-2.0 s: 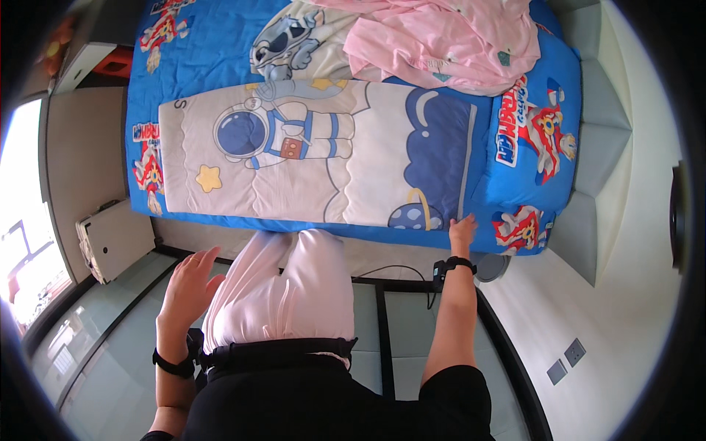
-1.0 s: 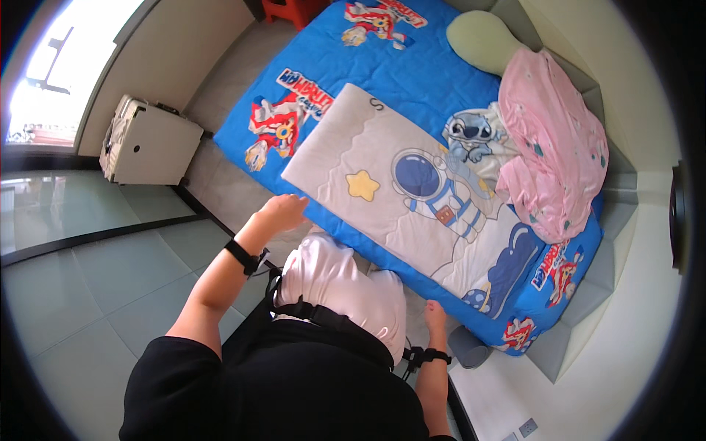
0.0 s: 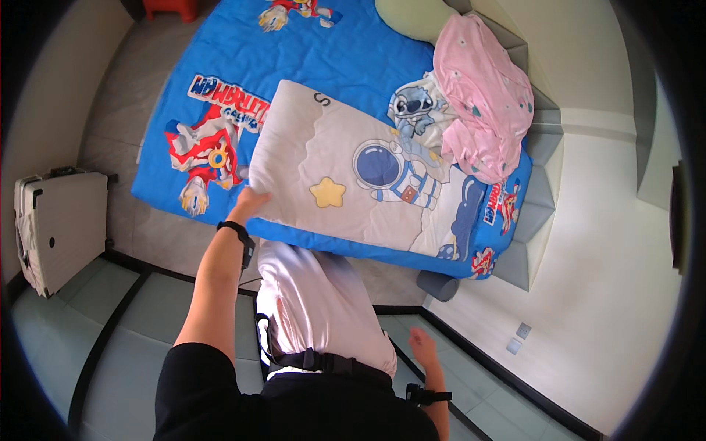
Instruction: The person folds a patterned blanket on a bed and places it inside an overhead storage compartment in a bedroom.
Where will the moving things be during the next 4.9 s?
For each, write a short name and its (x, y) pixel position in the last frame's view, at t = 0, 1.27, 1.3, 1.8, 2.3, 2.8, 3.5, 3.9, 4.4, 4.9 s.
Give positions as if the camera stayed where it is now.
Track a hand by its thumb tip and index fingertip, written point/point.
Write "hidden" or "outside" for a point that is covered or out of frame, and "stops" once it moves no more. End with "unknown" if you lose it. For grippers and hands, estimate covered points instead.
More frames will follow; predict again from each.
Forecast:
astronaut-patterned blanket: (395, 184) (356, 192) (355, 192) (347, 191) (347, 191) (347, 191) (358, 188) stops
left hand: (268, 197)/(253, 194) (250, 180)/(249, 149) (249, 179)/(248, 149) (234, 216)/(220, 188) (266, 228)/(263, 213) (333, 266)/(331, 240) (397, 299)/(399, 268) (406, 303)/(409, 273) (389, 294)/(392, 265) (254, 242)/(249, 205)
right hand: (410, 338)/(412, 328) (404, 328)/(406, 318) (404, 329)/(406, 320) (395, 326)/(399, 317) (407, 301)/(408, 296) (409, 271)/(407, 274) (423, 242)/(424, 240) (403, 254)/(398, 255) (393, 263)/(392, 265) (388, 266)/(389, 263)

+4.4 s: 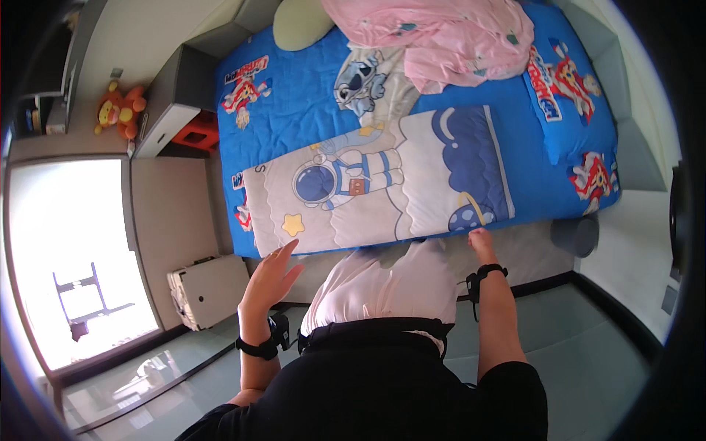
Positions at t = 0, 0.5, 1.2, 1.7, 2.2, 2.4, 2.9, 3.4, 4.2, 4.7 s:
astronaut-patterned blanket: (375, 182) (375, 182) (375, 182) (375, 182) (375, 182) (375, 182) (375, 182) (375, 182) (366, 194) (391, 207)
left hand: (300, 267)/(294, 242) (243, 255)/(236, 237) (215, 294)/(208, 281) (203, 289)/(197, 278) (188, 282)/(183, 274) (183, 274)/(178, 264) (169, 264)/(165, 250) (190, 214)/(194, 199) (264, 180)/(271, 168) (268, 202)/(271, 198)
right hand: (469, 232)/(469, 234) (415, 240)/(419, 236) (332, 242)/(333, 232) (309, 254)/(309, 242) (256, 276)/(257, 266) (258, 286)/(260, 276) (268, 276)/(272, 269) (280, 279)/(284, 274) (274, 282)/(281, 280) (293, 269)/(306, 275)

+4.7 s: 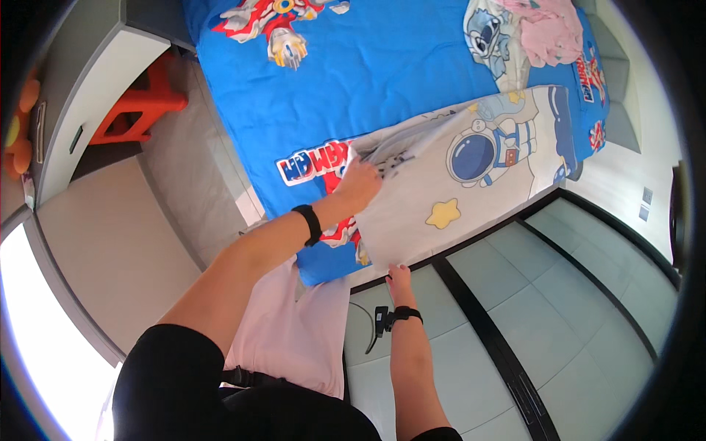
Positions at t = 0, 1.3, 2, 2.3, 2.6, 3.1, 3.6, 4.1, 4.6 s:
astronaut-patterned blanket: (485, 165) (482, 169) (469, 157) (472, 159) (472, 160) (471, 158) (474, 137) stops
left hand: (362, 190)/(364, 182) (374, 182)/(379, 167) (339, 158)/(333, 143) (343, 193)/(352, 173) (335, 172)/(329, 154) (337, 161)/(325, 153) (317, 152)/(308, 140) (328, 267)/(327, 246) (353, 330)/(360, 309)
right hand: (389, 264)/(398, 262) (395, 256)/(398, 253) (376, 262)/(373, 261) (372, 259)/(369, 260) (376, 266)/(374, 263) (372, 265)/(370, 263) (375, 271)/(376, 268) (389, 282)/(391, 279) (417, 303)/(420, 299)

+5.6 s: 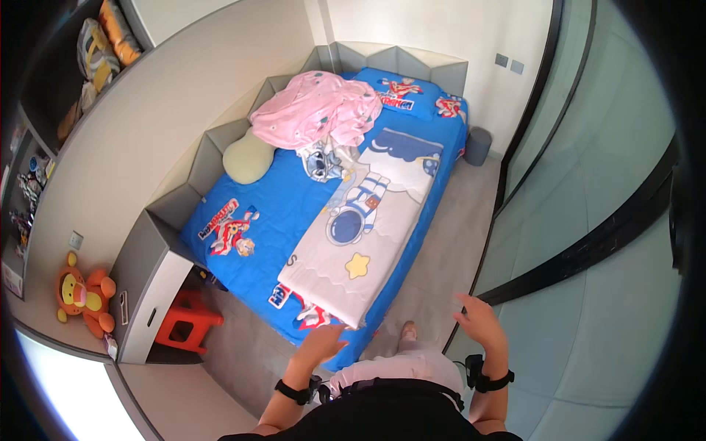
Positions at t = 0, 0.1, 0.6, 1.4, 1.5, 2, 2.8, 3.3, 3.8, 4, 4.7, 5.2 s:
astronaut-patterned blanket: (364, 213) (364, 213) (364, 213) (364, 213) (364, 213) (364, 213) (375, 214) stops
left hand: (347, 344)/(345, 327) (360, 325)/(355, 308) (392, 278)/(383, 262) (415, 184)/(407, 171) (419, 173)/(411, 159) (396, 194)/(378, 185) (458, 172)/(439, 175) (456, 166)/(438, 169) (461, 161)/(443, 165) (460, 160)/(443, 163) unknown
right hand: (455, 316)/(459, 297) (477, 300)/(480, 282) (497, 279)/(501, 263) (508, 182)/(505, 171) (505, 178)/(503, 169) (459, 148)/(457, 149) (426, 170)/(429, 174) (431, 173)/(428, 173) (413, 169)/(416, 173) (415, 165)/(415, 166) (397, 161)/(399, 163) (397, 159)/(399, 157)

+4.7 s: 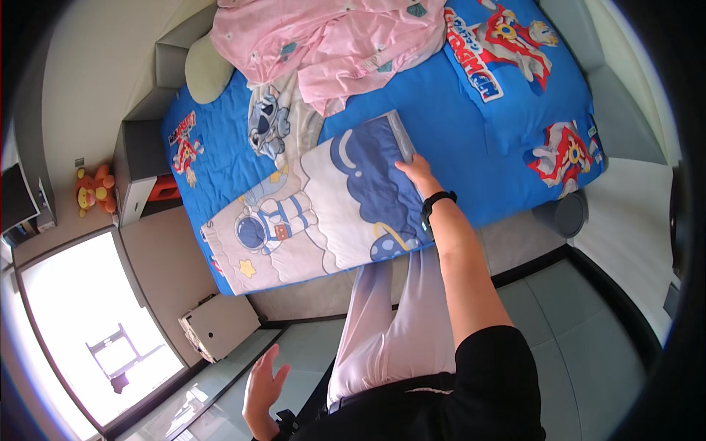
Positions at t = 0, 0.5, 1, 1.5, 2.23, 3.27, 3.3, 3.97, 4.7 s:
astronaut-patterned blanket: (316, 211) (320, 213) (322, 213) (322, 212) (307, 209) (288, 224) (290, 221) (298, 215) (301, 220)
right hand: (394, 163)/(409, 157) (403, 154)/(416, 148) (427, 210)/(443, 200) (422, 206)/(428, 199) (371, 210)/(381, 190) (355, 258)/(359, 246) (359, 258)/(364, 247) (311, 192)/(310, 184) (296, 179)/(291, 163)

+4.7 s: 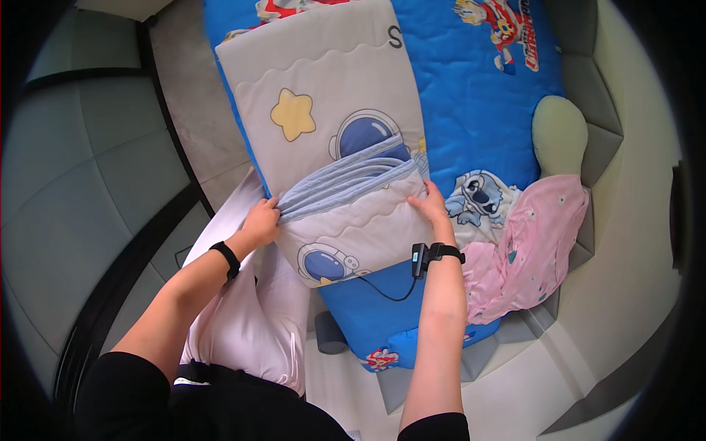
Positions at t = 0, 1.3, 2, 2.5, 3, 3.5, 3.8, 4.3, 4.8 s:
astronaut-patterned blanket: (336, 148) (338, 143) (333, 140) (331, 142) (379, 198) (366, 200) (368, 201) (369, 217) (366, 216)
left hand: (274, 225)/(274, 218) (288, 213)/(287, 204) (242, 73)/(235, 58) (244, 56)/(251, 46) (321, 261)/(364, 221) (298, 262)/(325, 250) (273, 247)/(301, 238) (294, 216)/(332, 210) (304, 199)/(337, 182)
right hand: (407, 198)/(421, 179) (428, 186)/(434, 183) (299, 246)/(317, 229) (295, 222)/(318, 208) (290, 212)/(312, 201) (306, 262)/(312, 261) (362, 231)/(365, 239) (354, 255)/(352, 256) (357, 256)/(358, 254)

